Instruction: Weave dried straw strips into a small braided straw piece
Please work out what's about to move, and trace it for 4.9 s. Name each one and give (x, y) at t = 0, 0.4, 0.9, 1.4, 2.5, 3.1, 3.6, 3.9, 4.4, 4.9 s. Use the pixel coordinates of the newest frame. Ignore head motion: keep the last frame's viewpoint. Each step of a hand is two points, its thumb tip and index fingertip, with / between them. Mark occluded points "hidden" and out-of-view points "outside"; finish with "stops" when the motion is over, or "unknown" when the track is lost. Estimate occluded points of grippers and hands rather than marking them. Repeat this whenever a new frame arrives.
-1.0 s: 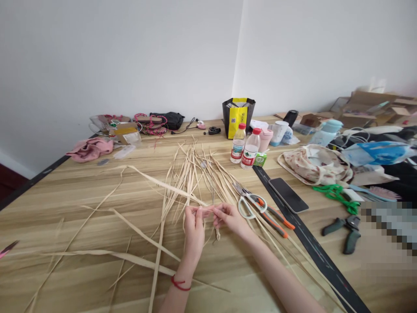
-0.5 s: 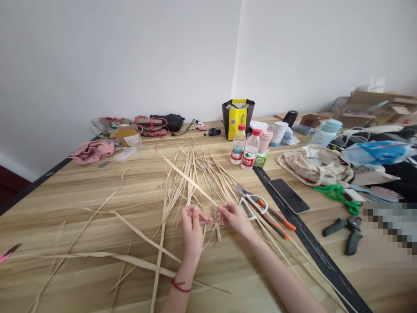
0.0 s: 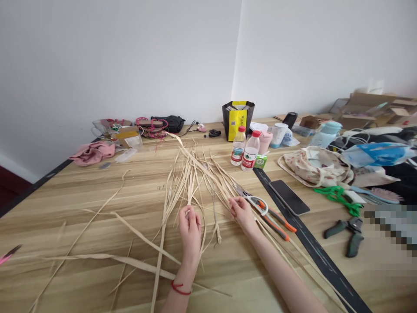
long flat straw strip: (212, 177) (221, 177) (232, 196) (237, 193) (225, 216) (228, 201) (249, 215) (238, 216) (230, 218) (228, 214)
left hand: (194, 207)/(195, 210) (212, 213)/(213, 219) (184, 234)/(183, 246) (185, 247)/(182, 250) (206, 207)/(207, 211) (159, 182)/(159, 182) (99, 185)/(53, 182) (141, 186)/(107, 175) (214, 217)/(210, 228) (218, 230)/(217, 233)
right hand: (229, 198)/(230, 203) (229, 197)/(229, 190) (247, 186)/(239, 182) (231, 195)/(229, 192) (221, 204)/(224, 209) (233, 203)/(237, 209) (244, 190)/(247, 196) (237, 192)/(239, 197) (230, 196)/(229, 200) (228, 198)/(225, 200)

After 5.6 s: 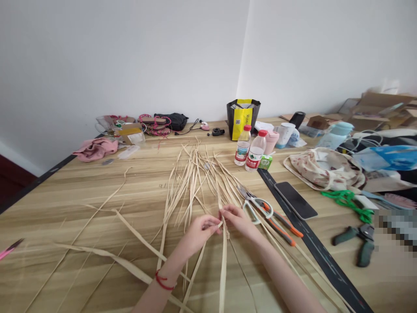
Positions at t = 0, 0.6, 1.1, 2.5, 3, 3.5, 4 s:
small braided straw piece with long stems: (226, 230) (226, 238) (234, 247) (234, 247) (237, 255) (233, 251) (236, 248)
long flat straw strip: (224, 235) (222, 232) (251, 233) (257, 245) (258, 250) (251, 248) (255, 246)
left hand: (219, 228)/(222, 225) (218, 244)/(224, 237) (222, 246)/(229, 242) (237, 243)/(233, 243) (240, 253)/(233, 251) (235, 244)/(229, 246) (233, 239)/(230, 242)
right hand: (221, 210)/(221, 215) (223, 209)/(225, 215) (237, 209)/(243, 217) (245, 210)/(247, 221) (243, 212)/(245, 223) (236, 211)/(241, 220) (242, 207)/(245, 218)

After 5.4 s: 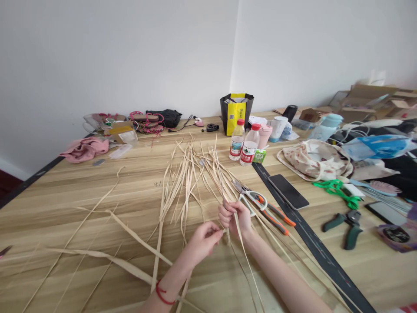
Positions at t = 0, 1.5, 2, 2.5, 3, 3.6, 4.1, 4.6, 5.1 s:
small braided straw piece with long stems: (227, 234) (229, 242) (210, 226) (204, 221) (202, 221) (205, 223) stops
long flat straw strip: (240, 237) (245, 240) (223, 235) (218, 264) stops
left hand: (226, 232)/(221, 237) (232, 236)/(228, 236) (214, 220)/(211, 218) (206, 219)/(203, 215) (203, 219)/(200, 216) (207, 220)/(203, 217) (208, 219)/(206, 217) (209, 220)/(205, 217) (209, 219)/(208, 215)
right hand: (229, 204)/(236, 213) (232, 204)/(237, 215) (227, 200)/(227, 193) (209, 222)/(201, 218) (208, 228)/(200, 225) (211, 212)/(212, 215) (210, 213)/(212, 216) (210, 214)/(212, 214) (210, 211)/(212, 212)

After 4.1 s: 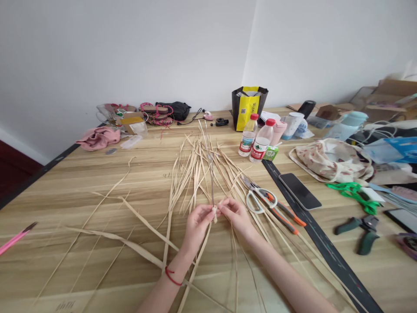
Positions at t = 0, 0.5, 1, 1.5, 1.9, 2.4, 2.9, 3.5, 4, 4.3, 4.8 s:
left hand: (218, 212)/(215, 209) (218, 213)/(214, 210) (218, 211)/(217, 207) (219, 212)/(217, 209) (218, 212)/(214, 211) (209, 207)/(212, 204) (211, 208)/(212, 205) (212, 208)/(213, 200) stops
right hand: (220, 206)/(221, 209) (220, 207)/(221, 207) (220, 204)/(221, 205) (219, 206)/(219, 206) (218, 208)/(221, 201) (214, 223)/(210, 224) (214, 225)/(213, 230) (220, 211)/(224, 213) (214, 220)/(213, 220) (215, 225)/(212, 229) (216, 223)/(218, 230)

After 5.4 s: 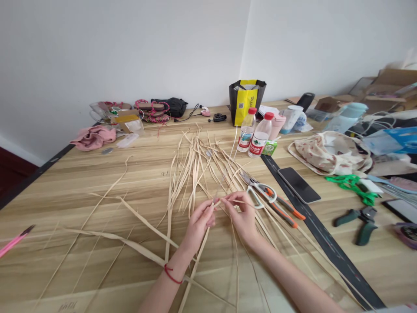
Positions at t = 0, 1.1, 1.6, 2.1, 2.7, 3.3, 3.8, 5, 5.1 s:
small braided straw piece with long stems: (214, 205) (210, 209) (220, 199) (223, 197) (223, 202) (225, 208) (226, 218) stops
long flat straw strip: (237, 254) (237, 254) (237, 254) (225, 227) (214, 202) (199, 195) (208, 209) (184, 196) (181, 195)
white-handled scissors: (256, 190) (256, 190) (256, 190) (256, 190) (256, 190) (256, 190) (256, 190) (227, 194) (227, 202)
left hand: (215, 207)/(218, 201) (211, 205)/(210, 207) (217, 215)/(218, 208) unknown
right hand: (224, 202)/(230, 203) (214, 207)/(212, 208) (227, 194)/(227, 196) (228, 191)/(229, 195) (228, 192)/(226, 195) (222, 204)/(220, 206) (221, 199)/(222, 204) (227, 199)/(228, 191) (223, 210)/(223, 201)

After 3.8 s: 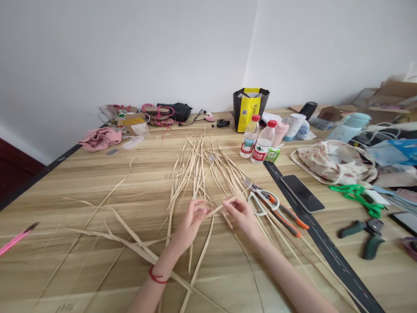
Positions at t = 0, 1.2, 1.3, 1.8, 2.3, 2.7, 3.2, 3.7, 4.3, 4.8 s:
small braided straw piece with long stems: (228, 222) (228, 222) (228, 222) (228, 222) (228, 222) (228, 222) (230, 221) (214, 238) (218, 216) (215, 219)
long flat straw strip: (212, 212) (192, 199) (189, 197) (192, 202) (193, 203) (195, 204) (199, 204) (209, 213) (211, 214) (210, 219)
white-handled scissors: (258, 197) (230, 199) (230, 207) (222, 216) (227, 206) (246, 191) (248, 194) stops
left hand: (208, 213)/(208, 206) (193, 202)/(194, 205) (190, 201)/(192, 205) (194, 205)/(195, 209) (194, 205)/(195, 209) (197, 207)/(198, 208) (200, 208)/(200, 209) (210, 215)/(210, 218) (212, 215)/(212, 218) (215, 217)/(208, 223)
right hand: (224, 204)/(224, 209) (230, 204)/(231, 196) (225, 215)/(225, 205) (220, 225)/(221, 217) (224, 210)/(227, 203) (246, 198)/(241, 198) (223, 211)/(222, 212) (213, 229)/(211, 228) (221, 205)/(215, 212) (217, 209)/(210, 214)

